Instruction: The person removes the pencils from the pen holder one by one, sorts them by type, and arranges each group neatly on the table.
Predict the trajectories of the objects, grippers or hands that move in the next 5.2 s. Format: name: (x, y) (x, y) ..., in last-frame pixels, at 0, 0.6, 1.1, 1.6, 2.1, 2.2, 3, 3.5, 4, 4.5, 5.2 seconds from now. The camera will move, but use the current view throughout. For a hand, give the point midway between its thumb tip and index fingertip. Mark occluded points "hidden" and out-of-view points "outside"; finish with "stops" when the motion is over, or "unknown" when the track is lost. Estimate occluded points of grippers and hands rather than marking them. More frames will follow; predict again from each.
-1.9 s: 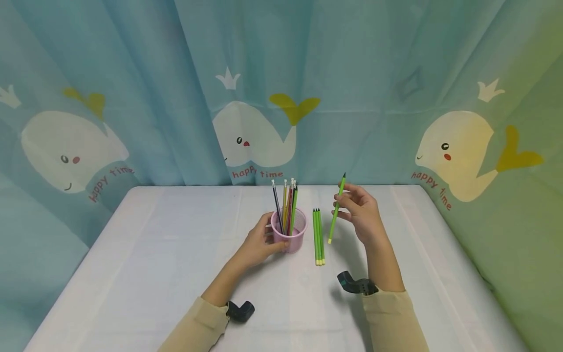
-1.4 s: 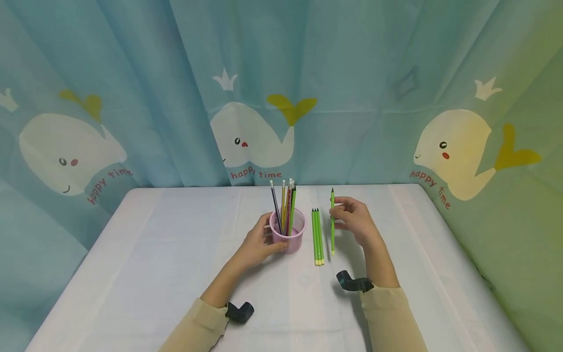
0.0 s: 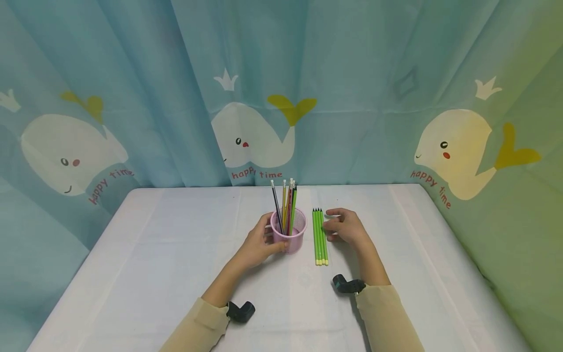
green pencil: (294, 211) (294, 211) (294, 211) (293, 211) (296, 211) (297, 210) (310, 198) (323, 194) (331, 202) (336, 214) (335, 231)
right hand: (325, 220) (317, 210) (299, 205) (291, 207) (295, 205) (297, 204) (311, 191) (326, 187) (333, 195) (337, 202) (334, 216)

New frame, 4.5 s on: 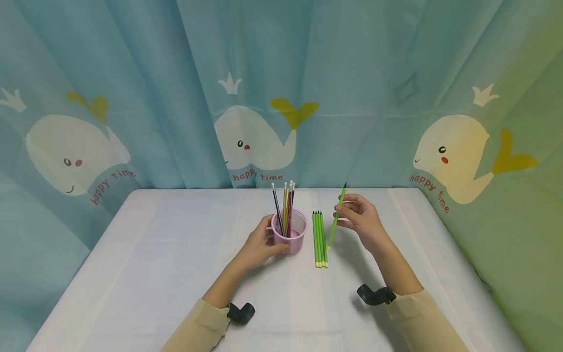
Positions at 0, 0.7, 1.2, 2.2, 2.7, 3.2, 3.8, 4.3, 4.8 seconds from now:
green pencil: (337, 216) (335, 233) (333, 238) (329, 240) (328, 219) stops
left hand: (284, 232) (284, 232) (284, 232) (285, 232) (284, 232) (278, 223) (274, 211) stops
right hand: (337, 204) (334, 218) (331, 222) (326, 220) (303, 224) (293, 224) stops

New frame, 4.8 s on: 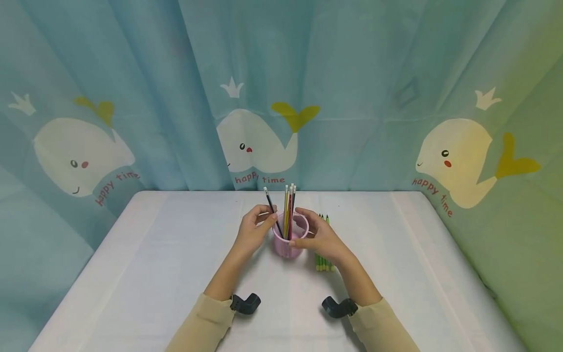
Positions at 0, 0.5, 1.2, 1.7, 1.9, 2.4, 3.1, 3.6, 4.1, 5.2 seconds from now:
dark blue striped pencil: (274, 214) (272, 213) (262, 205) (249, 198) (246, 199) (245, 210) (247, 226) (248, 234) (250, 242) (248, 249)
left hand: (275, 215) (272, 211) (262, 202) (250, 197) (247, 197) (245, 203) (246, 215) (247, 224) (249, 231) (267, 213)

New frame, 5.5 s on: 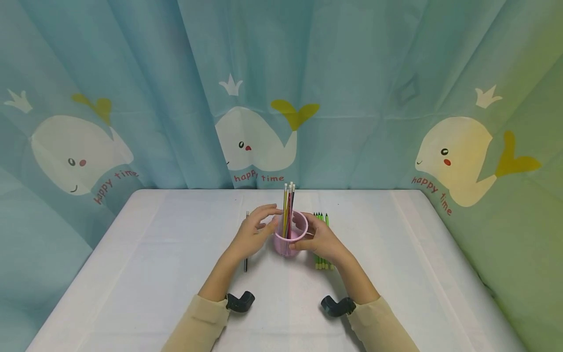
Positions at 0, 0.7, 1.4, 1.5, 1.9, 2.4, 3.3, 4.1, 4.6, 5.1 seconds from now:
yellow striped pencil: (285, 210) (283, 211) (277, 211) (277, 210) (275, 208) (272, 204) (258, 206) (237, 209) (235, 216) (235, 226)
left hand: (280, 217) (285, 221) (279, 215) (279, 214) (278, 211) (274, 207) (260, 203) (240, 197) (237, 204) (238, 212)

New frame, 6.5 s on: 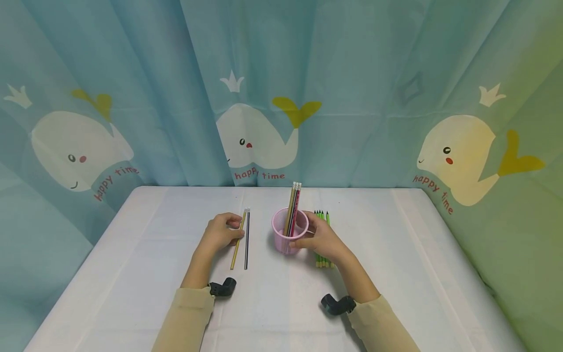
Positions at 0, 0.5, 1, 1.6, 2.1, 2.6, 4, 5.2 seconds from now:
yellow striped pencil: (289, 208) (289, 208) (289, 208) (289, 208) (280, 209) (277, 210) (255, 199) (232, 211)
left hand: (241, 227) (243, 221) (262, 213) (294, 226) (291, 223) (284, 216) (255, 198) (232, 199)

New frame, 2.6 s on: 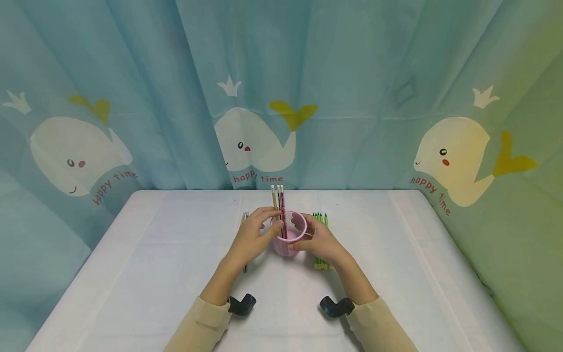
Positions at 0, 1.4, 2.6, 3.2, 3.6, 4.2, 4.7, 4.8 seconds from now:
yellow striped pencil: (275, 212) (253, 202) (230, 213) (228, 224) (226, 230) (226, 237) (227, 244) (228, 245)
left hand: (282, 218) (253, 200) (230, 201) (229, 209) (229, 216) (230, 224) (232, 230) (232, 231)

